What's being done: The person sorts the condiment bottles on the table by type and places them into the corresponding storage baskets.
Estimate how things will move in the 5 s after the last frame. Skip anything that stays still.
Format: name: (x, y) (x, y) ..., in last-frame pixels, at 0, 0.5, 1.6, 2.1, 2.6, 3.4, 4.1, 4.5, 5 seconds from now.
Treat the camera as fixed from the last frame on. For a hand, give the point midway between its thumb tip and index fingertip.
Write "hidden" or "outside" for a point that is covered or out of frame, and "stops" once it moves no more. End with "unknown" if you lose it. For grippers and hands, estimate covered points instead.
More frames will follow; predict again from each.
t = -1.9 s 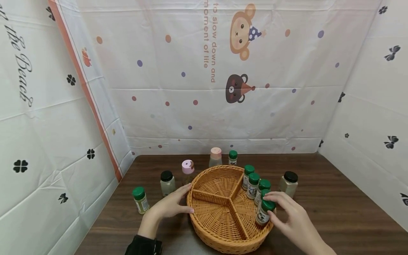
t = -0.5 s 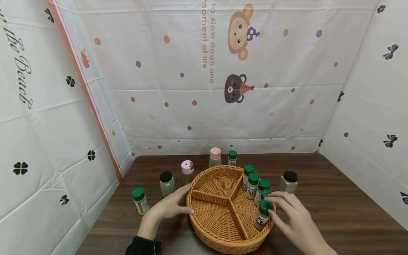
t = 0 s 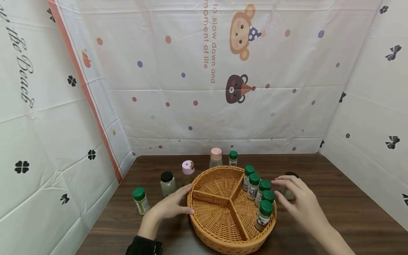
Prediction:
right hand: (277, 190) (274, 170) (240, 140) (232, 140) (232, 146) (234, 157) (234, 157) (236, 151) (241, 146)

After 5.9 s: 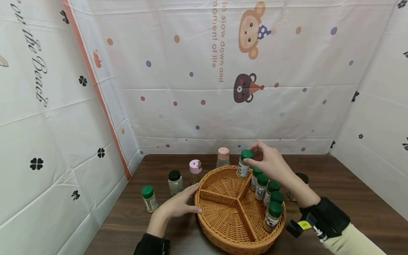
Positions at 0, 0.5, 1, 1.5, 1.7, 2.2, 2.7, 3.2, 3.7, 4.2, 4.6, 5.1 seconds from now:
green-capped spice bottle: (244, 164) (246, 177) (249, 189) (255, 200) (258, 204) (260, 202) (254, 184) (252, 185) stops
right hand: (249, 158) (250, 169) (252, 182) (258, 193) (261, 198) (263, 195) (258, 178) (256, 178) (255, 180) (254, 175) (249, 170) (235, 164)

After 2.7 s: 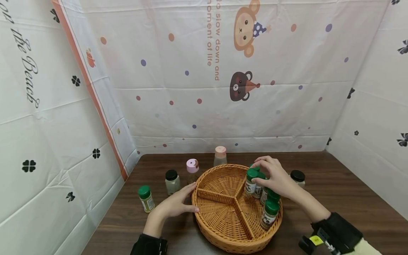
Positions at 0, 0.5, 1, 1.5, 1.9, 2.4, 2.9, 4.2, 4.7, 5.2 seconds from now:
right hand: (255, 177) (253, 176) (252, 178) (251, 173) (245, 169) (231, 163) (205, 162) (138, 175) (140, 195) (145, 189)

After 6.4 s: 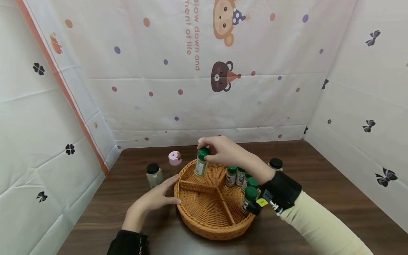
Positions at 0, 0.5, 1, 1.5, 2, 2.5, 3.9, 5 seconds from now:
green-capped spice bottle: (201, 162) (230, 171) (237, 177) (239, 180) stops
black-lidded square spice jar: (275, 167) (275, 167) (275, 167) (275, 167) (275, 167) (275, 167) (273, 177) (272, 175)
right hand: (202, 154) (231, 162) (237, 170) (240, 175) (242, 173) (270, 158) (276, 170) (275, 168)

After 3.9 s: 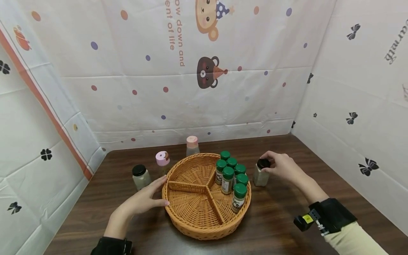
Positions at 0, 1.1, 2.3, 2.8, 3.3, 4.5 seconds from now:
black-lidded square spice jar: (261, 173) (260, 172) (242, 145) (210, 155) (187, 174) (182, 193)
right hand: (264, 166) (263, 164) (245, 132) (210, 143) (186, 164) (180, 186)

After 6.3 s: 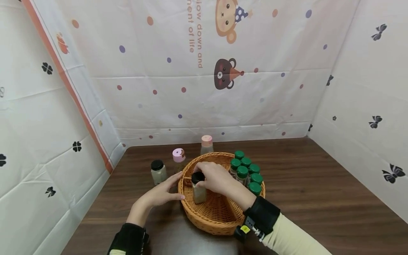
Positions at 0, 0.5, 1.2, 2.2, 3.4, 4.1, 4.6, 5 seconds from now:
black-lidded square spice jar: (159, 173) (159, 173) (159, 173) (158, 175) (163, 173) (177, 153) (192, 158) (199, 170)
right hand: (196, 181) (190, 176) (168, 166) (145, 171) (159, 171) (175, 145) (191, 150) (198, 163)

